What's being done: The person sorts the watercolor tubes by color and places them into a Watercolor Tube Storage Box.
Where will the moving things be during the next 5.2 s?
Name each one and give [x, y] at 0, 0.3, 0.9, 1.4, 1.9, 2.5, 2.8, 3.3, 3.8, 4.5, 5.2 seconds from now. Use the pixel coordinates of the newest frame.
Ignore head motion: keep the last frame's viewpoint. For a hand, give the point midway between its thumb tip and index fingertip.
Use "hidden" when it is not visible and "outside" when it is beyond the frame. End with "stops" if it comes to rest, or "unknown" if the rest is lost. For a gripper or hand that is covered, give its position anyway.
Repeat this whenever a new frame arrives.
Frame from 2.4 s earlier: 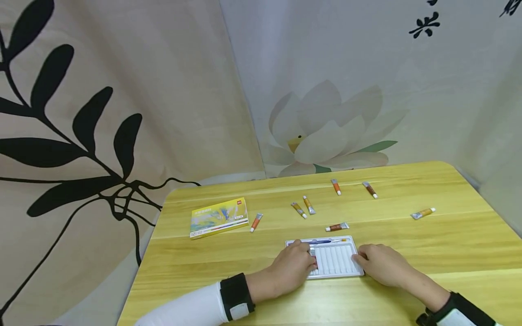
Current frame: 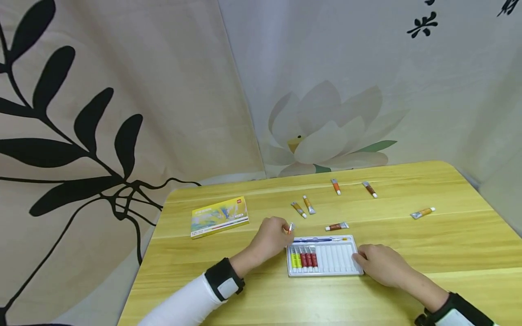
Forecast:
orange watercolor tube: [289, 231] [304, 243] hidden hidden hidden hidden hidden [319, 258] stops
left hand: [288, 236] [301, 250] [310, 257] [316, 253] [318, 259] [318, 266] [318, 265] [309, 259] [286, 257] stops
right hand: [356, 261] [355, 261] [356, 261] [356, 261] [355, 261] [356, 261] [356, 261] [355, 261] [354, 249] [339, 192] [339, 196]

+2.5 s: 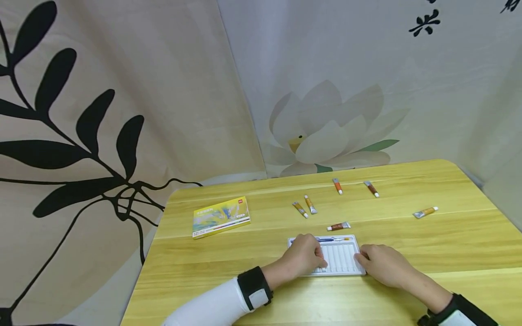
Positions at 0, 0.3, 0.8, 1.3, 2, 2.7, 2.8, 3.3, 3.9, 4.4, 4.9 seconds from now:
orange watercolor tube: [338, 186] [338, 186] [338, 186] [338, 186] [338, 186] [338, 186] [337, 187] [328, 219] [328, 256] [328, 259] [329, 262]
left hand: [320, 266] [320, 265] [311, 259] [287, 257] [287, 259] [286, 257] [287, 255] [306, 241] [322, 253] [321, 257] [324, 261]
right hand: [358, 261] [358, 261] [357, 261] [356, 249] [341, 192] [341, 195] [339, 196] [328, 228] [331, 261] [343, 246] [353, 251]

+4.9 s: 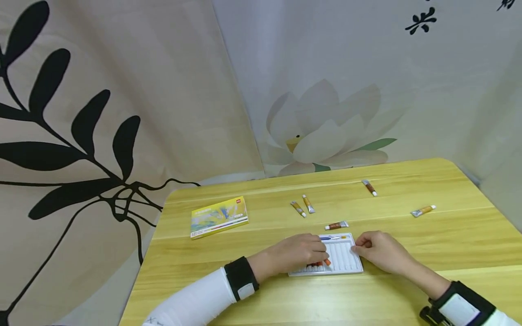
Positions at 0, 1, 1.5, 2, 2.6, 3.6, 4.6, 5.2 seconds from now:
left hand: [321, 260] [320, 264] [319, 271] [318, 272] [312, 271] [280, 260] stops
right hand: [350, 250] [350, 251] [349, 251] [350, 251] [350, 251] [350, 251] [390, 217] [420, 216]

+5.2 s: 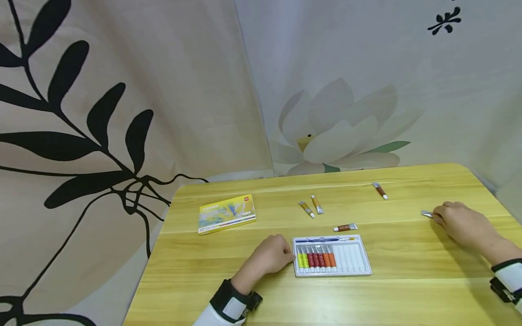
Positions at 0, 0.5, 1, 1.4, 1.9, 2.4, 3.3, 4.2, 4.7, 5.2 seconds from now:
yellow-orange watercolor tube: [432, 216] [420, 215] [371, 238] [344, 250] [337, 256] stops
ochre watercolor tube: [316, 204] [316, 204] [316, 204] [316, 204] [316, 204] [316, 204] [316, 204] [316, 204] [318, 208] [334, 204]
right hand: [431, 220] [415, 219] [363, 239] [338, 255] [333, 262] [336, 260] [339, 265] [322, 210] [319, 206] [332, 207]

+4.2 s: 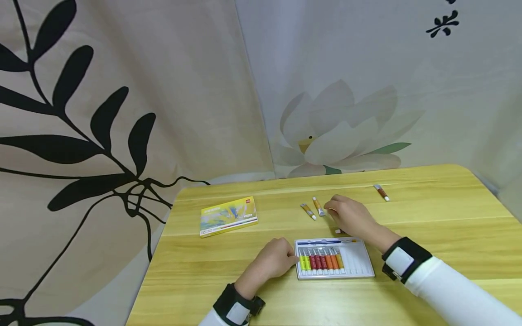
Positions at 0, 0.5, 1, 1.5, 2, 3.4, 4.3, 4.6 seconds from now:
ochre watercolor tube: [318, 206] [320, 209] [335, 206] [343, 220] [346, 254] [345, 260] stops
right hand: [324, 211] [320, 207] [333, 209] [339, 226] [343, 261] [344, 267] stops

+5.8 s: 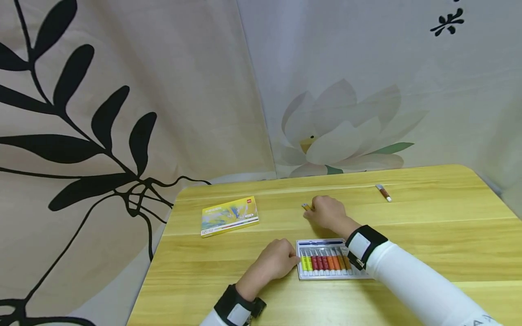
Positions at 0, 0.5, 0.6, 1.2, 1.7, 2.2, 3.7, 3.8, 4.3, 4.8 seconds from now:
mustard yellow watercolor tube: [308, 209] [317, 208] [321, 208] [343, 232] [354, 256] stops
right hand: [307, 215] [316, 213] [320, 213] [343, 242] [348, 264] [345, 261] [352, 268] [351, 268] [352, 266] [352, 229]

